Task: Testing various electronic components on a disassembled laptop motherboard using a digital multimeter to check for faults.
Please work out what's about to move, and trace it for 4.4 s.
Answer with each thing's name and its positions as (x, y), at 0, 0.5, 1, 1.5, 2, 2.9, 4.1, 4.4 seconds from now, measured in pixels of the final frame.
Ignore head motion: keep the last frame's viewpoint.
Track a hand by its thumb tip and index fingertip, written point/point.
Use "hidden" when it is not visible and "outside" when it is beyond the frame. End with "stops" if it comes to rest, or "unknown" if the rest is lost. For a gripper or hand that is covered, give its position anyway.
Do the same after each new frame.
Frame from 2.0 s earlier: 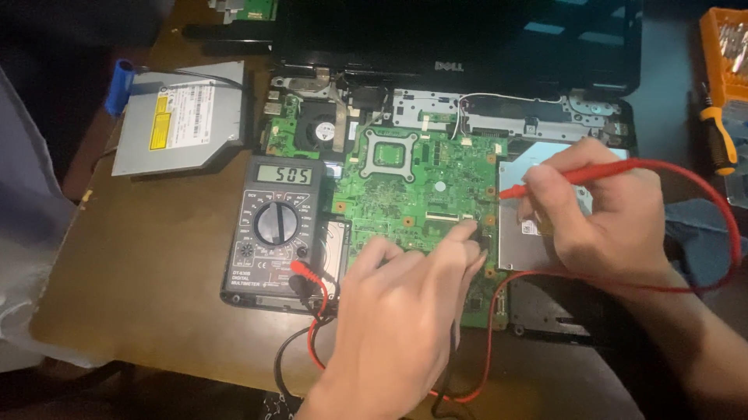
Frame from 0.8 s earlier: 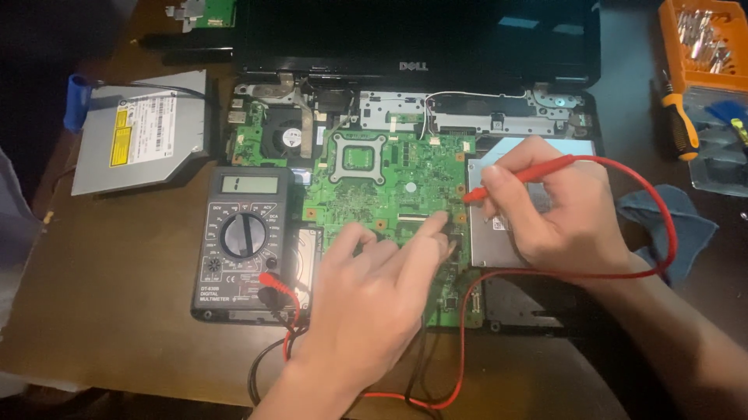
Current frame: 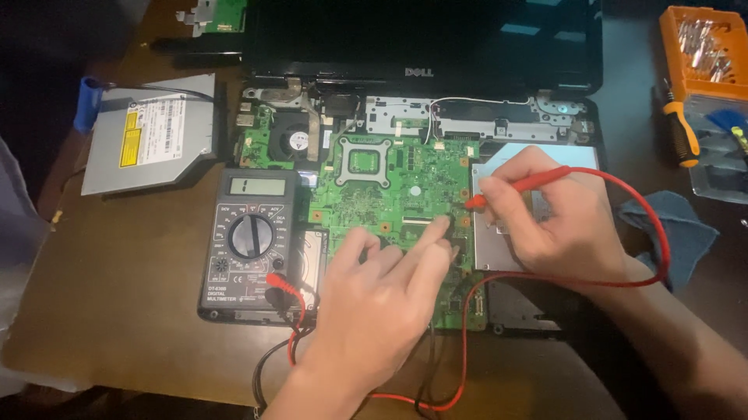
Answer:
red multimeter probe: (524, 183) (524, 183) (525, 185) (523, 185) (536, 176) (527, 181) (518, 202) (397, 155)
black multimeter probe: hidden hidden hidden hidden hidden hidden (171, 282) (163, 257)
left hand: (429, 263)/(435, 247) (433, 263)/(436, 244) (439, 261)/(445, 225) (441, 253)/(444, 220) (394, 260)/(398, 242) (409, 271)/(429, 240) (173, 305)/(167, 294) (126, 267)/(149, 282)
right hand: (490, 189)/(493, 196) (492, 190)/(493, 196) (493, 191)/(494, 197) (489, 191)/(490, 197) (503, 184)/(504, 190) (499, 182)/(497, 188) (484, 206)/(474, 194) (345, 308)/(385, 241)

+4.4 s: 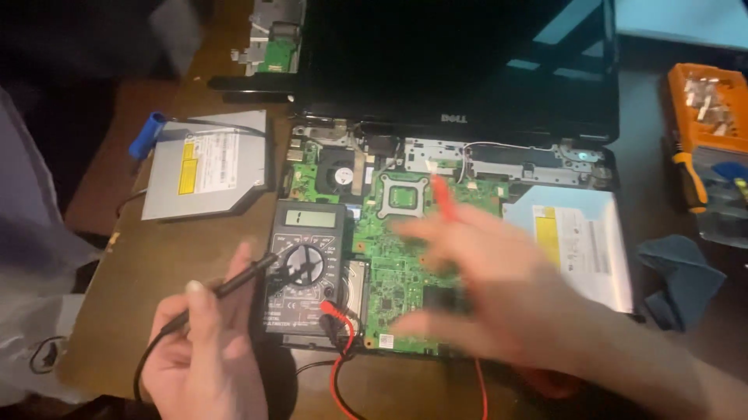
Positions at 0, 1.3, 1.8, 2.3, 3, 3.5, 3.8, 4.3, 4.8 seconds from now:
black digital multimeter: (304, 271) (576, 209) (586, 196) stops
red multimeter probe: (445, 204) (654, 157) outside (658, 235) (520, 215) (544, 213) (516, 246) (507, 263) (493, 237)
black multimeter probe: (224, 289) (202, 195) (259, 227) (297, 249) (376, 179) (380, 183) (385, 193) (403, 187) (401, 192)
left hand: (193, 299)/(212, 313) (211, 151)/(220, 179) (95, 266)/(119, 254) (289, 259)/(288, 260) (393, 185)/(388, 185) (396, 188)/(395, 186) (403, 200)/(400, 197) (419, 197)/(422, 191) (415, 201)/(414, 197)
right hand: (400, 339)/(435, 279) (607, 286)/(643, 201) (665, 259)/(710, 176) (719, 257)/(638, 245) (503, 282)/(483, 230) (550, 207)/(495, 211) (494, 254)/(508, 233) (489, 284)/(499, 258) (488, 269)/(494, 250)

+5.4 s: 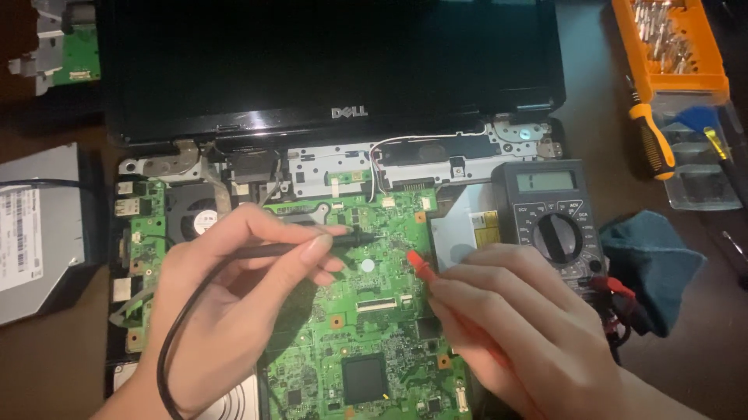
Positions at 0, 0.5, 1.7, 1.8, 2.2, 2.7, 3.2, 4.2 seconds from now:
red multimeter probe: (425, 271) (418, 267) stops
left hand: (320, 257)/(312, 257) (325, 261)/(318, 256) (326, 264)/(326, 250) (326, 262)/(326, 255) stops

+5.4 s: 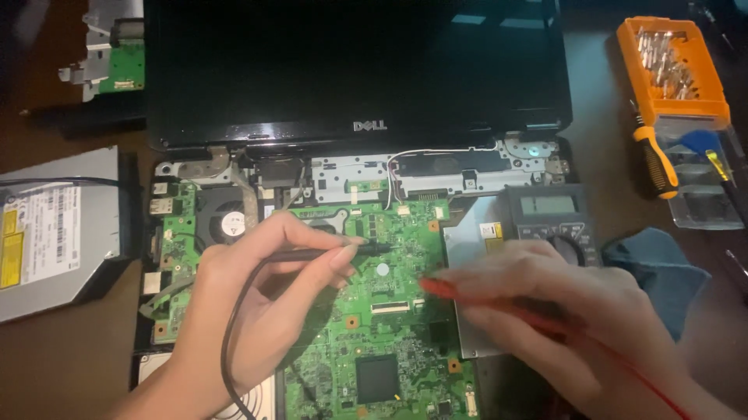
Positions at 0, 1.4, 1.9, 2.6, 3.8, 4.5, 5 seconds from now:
red multimeter probe: (491, 303) (431, 275) stops
right hand: (478, 333)/(454, 312) (446, 323)/(442, 300) (444, 313)/(441, 296) (445, 319)/(440, 291) (447, 321)/(439, 291) (448, 321)/(440, 294) (446, 319)/(440, 300)

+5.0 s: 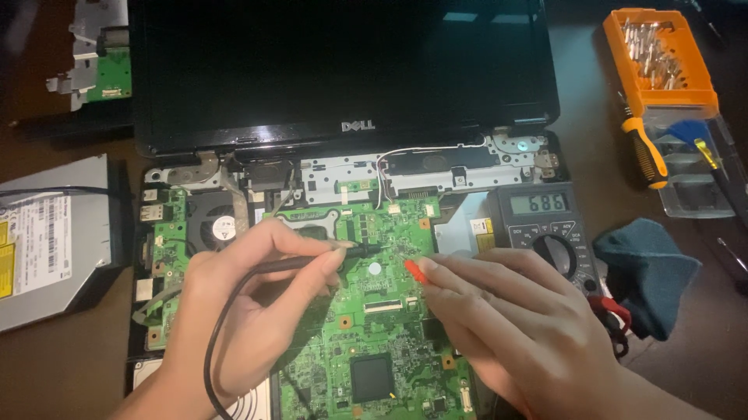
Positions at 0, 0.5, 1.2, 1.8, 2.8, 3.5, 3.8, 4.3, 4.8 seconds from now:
red multimeter probe: (417, 273) (417, 274) (418, 273) (434, 284) (409, 308) (414, 315) stops
black multimeter probe: (309, 261) (308, 262) (308, 262) (284, 249) (292, 255) (307, 269) stops
left hand: (336, 268)/(331, 262) (335, 270)/(332, 265) (336, 271)/(330, 261) (315, 269)/(318, 222) (307, 266)/(322, 252) (329, 280)/(343, 261) (325, 285)/(327, 307) (326, 287)/(336, 284) (324, 289)/(320, 314)
right hand: (434, 315)/(427, 297) (433, 318)/(426, 294) (433, 313)/(427, 297) (435, 339)/(440, 311) (433, 364)/(419, 329) (434, 376)/(423, 331) (433, 373)/(420, 329) (432, 363)/(436, 353) (431, 365)/(437, 351)

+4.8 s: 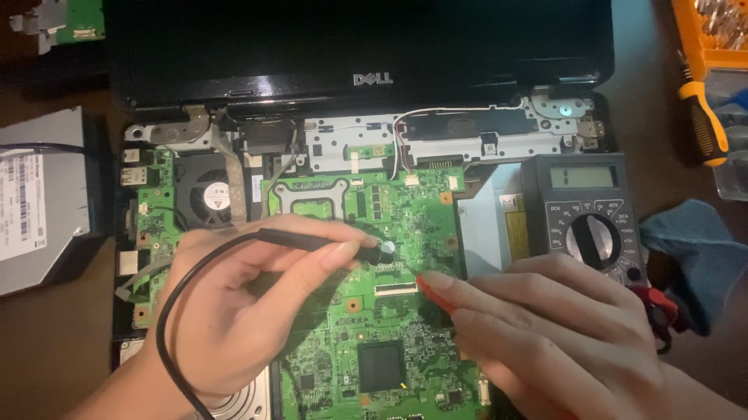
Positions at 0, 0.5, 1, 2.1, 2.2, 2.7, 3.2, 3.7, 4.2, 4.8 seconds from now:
red multimeter probe: (439, 297) (440, 296) (437, 297) (440, 295) (443, 293) (414, 258) stops
black multimeter probe: (320, 244) (321, 245) (327, 249) (309, 232) (295, 225) (296, 228) (295, 229) (293, 230) (295, 233) (298, 233)
left hand: (339, 261)/(333, 288) (345, 262)/(354, 248) (348, 264)/(365, 252) (333, 241)/(349, 242) (323, 231)/(331, 219) (321, 231)/(326, 222) (325, 230)/(329, 222) (325, 232)/(329, 213) (328, 236)/(331, 221) (330, 238)/(333, 219)
right hand: (456, 350)/(463, 334) (459, 347)/(457, 325) (448, 332)/(456, 323) (459, 337)/(447, 298) (458, 335)/(445, 288) (447, 325)/(430, 302) (443, 340)/(423, 306) (443, 333)/(420, 305) (444, 327)/(421, 304) (444, 325)/(424, 303)

